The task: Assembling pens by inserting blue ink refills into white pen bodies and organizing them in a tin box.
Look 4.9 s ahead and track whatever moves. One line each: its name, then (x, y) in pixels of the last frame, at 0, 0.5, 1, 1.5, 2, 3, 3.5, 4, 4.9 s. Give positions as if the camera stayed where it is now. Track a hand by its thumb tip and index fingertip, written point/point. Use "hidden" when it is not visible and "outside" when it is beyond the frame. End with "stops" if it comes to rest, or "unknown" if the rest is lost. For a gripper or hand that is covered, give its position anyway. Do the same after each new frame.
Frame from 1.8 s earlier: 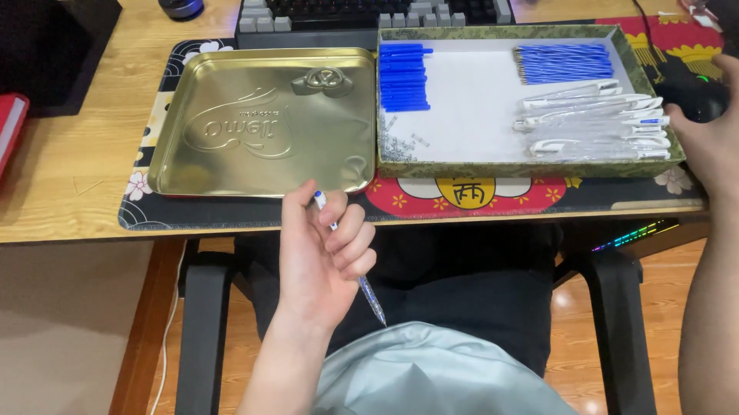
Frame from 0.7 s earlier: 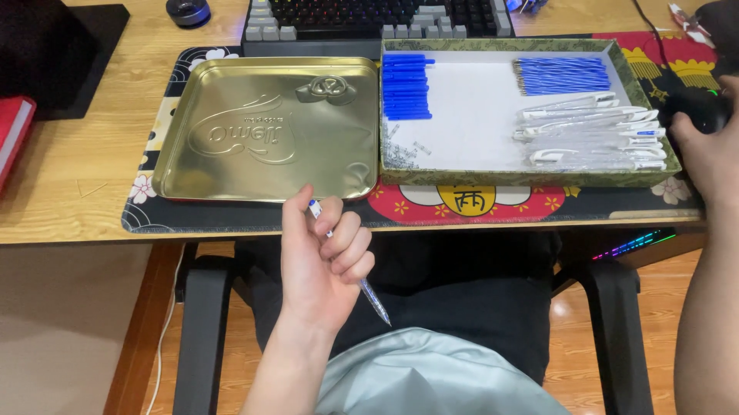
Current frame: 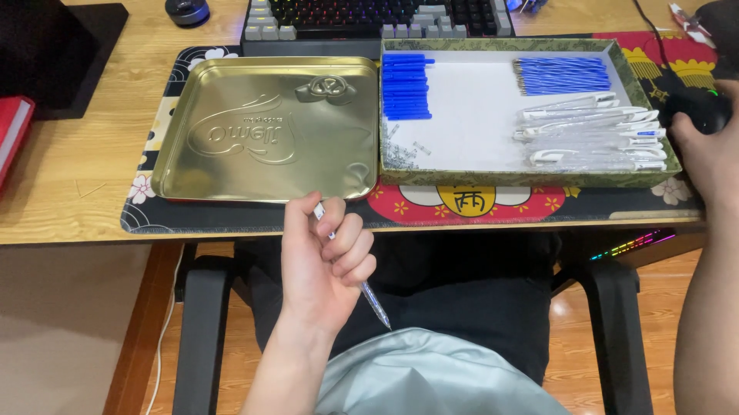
blue and white click pen: (352, 266) (350, 261) (353, 264) (348, 213) (316, 56) (354, 118) (369, 110) stops
left hand: (325, 198)/(320, 239) (308, 183)/(322, 239) (316, 185)/(324, 237) (324, 163)/(360, 150) (318, 56)/(332, 42) (355, 139)/(357, 128) (372, 129)/(372, 130) (372, 129)/(375, 117) (372, 127)/(376, 123)
right hand: (679, 116)/(711, 83) (680, 115)/(713, 84) (680, 114)/(711, 85) (678, 114)/(712, 84) (674, 113)/(680, 116) (675, 111)/(683, 127) (674, 113)/(700, 83) (673, 115)/(695, 92) (673, 115)/(686, 88)

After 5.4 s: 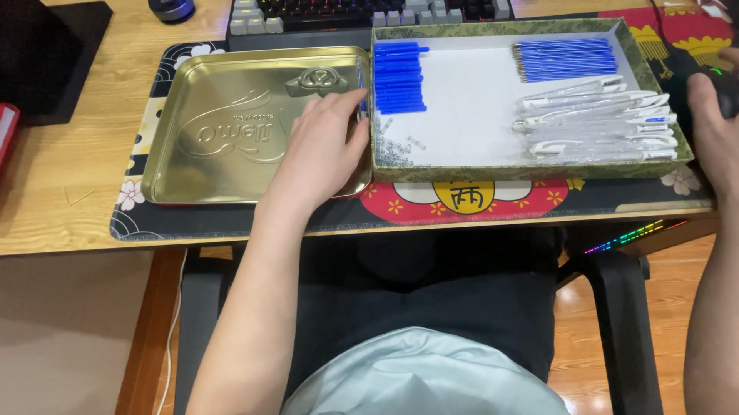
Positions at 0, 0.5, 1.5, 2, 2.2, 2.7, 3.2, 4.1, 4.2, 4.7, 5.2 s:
clear and white pen body: hidden hidden (619, 114) (397, 135) (355, 154) (333, 227) (353, 249) (382, 260) (380, 258) (390, 255) (383, 257)
black computer mouse: (706, 109) (708, 124) stops
left hand: (363, 119)/(366, 91) (350, 113)/(362, 83) (330, 155)/(338, 105) (373, 188)/(385, 154) (338, 204)/(334, 181) (293, 206)/(313, 204) (322, 207)/(340, 217) (420, 250)/(388, 257) (420, 250)/(390, 259) (421, 248)/(399, 265) (418, 251)/(397, 258)

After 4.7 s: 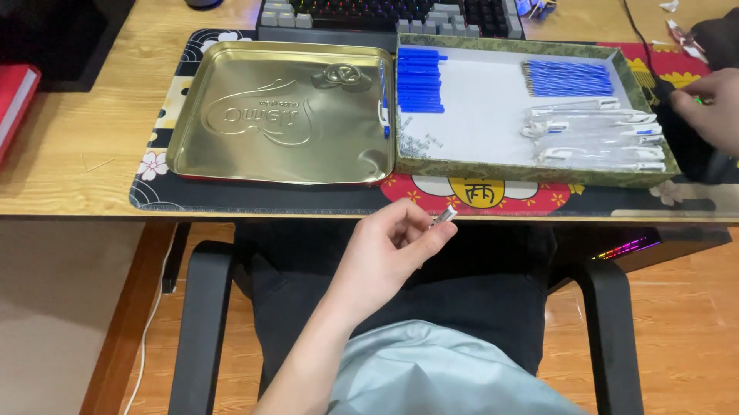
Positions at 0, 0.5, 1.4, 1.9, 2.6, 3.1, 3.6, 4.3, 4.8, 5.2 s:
clear and white pen body: (420, 234) (414, 235) (424, 252) (428, 254) (427, 252) (427, 249) (397, 231) (399, 238) (399, 236) (393, 233)
tiny metal spring: hidden hidden hidden hidden hidden (450, 154) (480, 166) (449, 210) (442, 211) hidden
left hand: (450, 229)/(428, 244) (449, 231)/(427, 237) (462, 252)/(439, 261) (466, 254)/(441, 266) (466, 253)/(442, 268) (463, 251)/(448, 248) (437, 214)/(438, 208) (445, 221)/(446, 220) (447, 218)/(445, 214) (438, 214)/(439, 212)
right hand: (672, 92)/(680, 100) (586, 51)/(604, 79) (519, 82)/(522, 91) (456, 155)/(453, 142) (457, 158)/(442, 164) (458, 156)/(449, 164) (473, 157)/(472, 160) (456, 216)/(454, 213) (455, 219)/(439, 211) (632, 51)/(621, 62)

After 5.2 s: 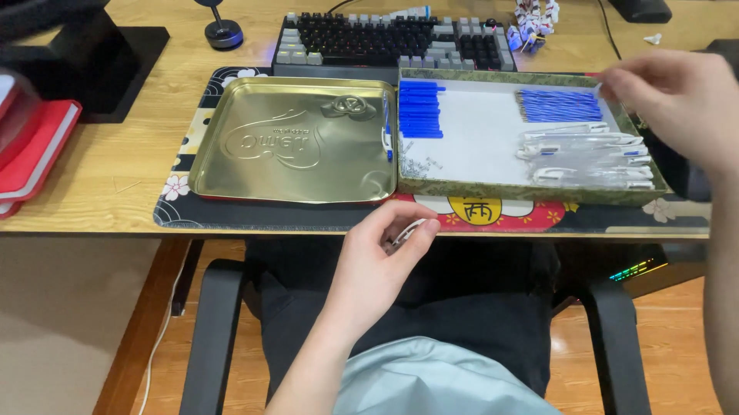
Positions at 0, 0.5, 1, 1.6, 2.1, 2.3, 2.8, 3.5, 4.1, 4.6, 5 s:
clear and white pen body: (394, 243) (394, 244) (398, 244) (402, 250) (397, 247) (393, 246) (365, 230) (382, 239) stops
blue ink refill: hidden hidden hidden hidden hidden (557, 94) (498, 137) (485, 195) (427, 209) hidden hidden
left hand: (435, 225)/(436, 224) (436, 225)/(437, 224) (439, 228)/(439, 227) (448, 237)/(442, 235) (439, 233)/(437, 232) (436, 231)/(435, 230) (403, 212)/(406, 210) (421, 221)/(422, 221) (424, 221)/(424, 214) (421, 219)/(421, 218) (418, 218)/(417, 218)
right hand: (610, 77)/(602, 87) (653, 116)/(662, 113) (655, 117)/(661, 117) (623, 87)/(626, 92) (562, 95)/(560, 93) (566, 92)/(562, 91) (516, 140)/(506, 142) (494, 200)/(480, 203) (443, 204)/(422, 195) (425, 134)/(417, 127) (430, 130)/(419, 122)

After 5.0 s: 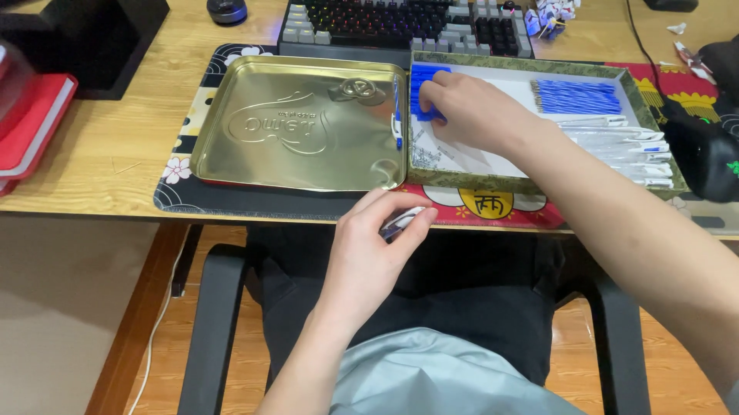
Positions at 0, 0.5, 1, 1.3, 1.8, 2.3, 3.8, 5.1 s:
clear and white pen body: (387, 232) (389, 232) (390, 233) (393, 234) (389, 228) (391, 233) (382, 246) (327, 84)
blue pen plunger: hidden (434, 120) (451, 98) (477, 107) (489, 173) (465, 191) hidden hidden
left hand: (430, 212)/(429, 211) (434, 216)/(432, 213) (435, 216)/(433, 214) (438, 220)/(440, 212) (433, 207)/(441, 197) (439, 217)/(442, 206) (403, 188)/(404, 208) (326, 86)/(337, 69)
right hand: (441, 118)/(430, 110) (440, 123)/(439, 127) (453, 106)/(455, 98) (485, 123)/(461, 96) (469, 194)/(465, 187) (450, 214)/(437, 205) (561, 142)/(531, 133) (726, 124)/(722, 117)

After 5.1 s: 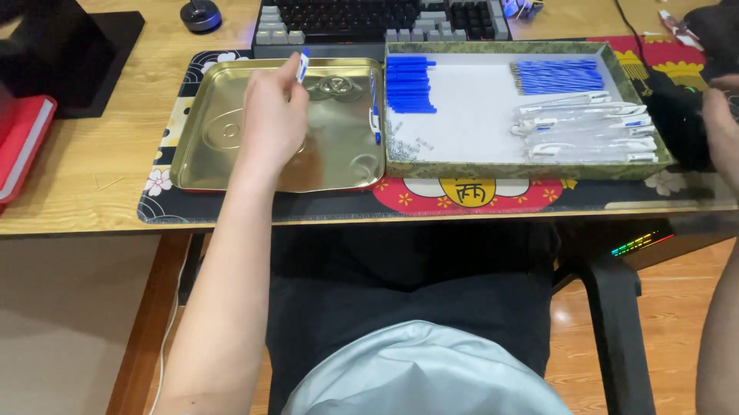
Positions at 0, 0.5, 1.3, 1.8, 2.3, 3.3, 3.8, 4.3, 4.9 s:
clear and white pen body: (294, 83) (326, 88) (356, 87) (362, 88) (368, 91) (368, 92) (376, 89) (367, 84) (367, 84)
black computer mouse: (691, 129) (690, 113) (691, 111) (688, 112) (685, 114) (682, 115) (681, 114) (680, 116) (683, 122)
left hand: (293, 86)/(304, 67) (326, 96)/(331, 110) (365, 88)/(358, 91) (372, 86)/(366, 87) (369, 82)/(368, 82) (369, 89)/(364, 96) (387, 84)/(384, 66) (422, 105)/(424, 81) (419, 151)/(427, 124)
right hand: (709, 91)/(705, 84) (672, 116)/(697, 82) (673, 122)/(701, 85) (669, 124)/(697, 84) (666, 125)/(692, 87) (667, 127)/(691, 87) (667, 127)/(691, 88) (670, 128)/(689, 89) (712, 75)/(700, 95)

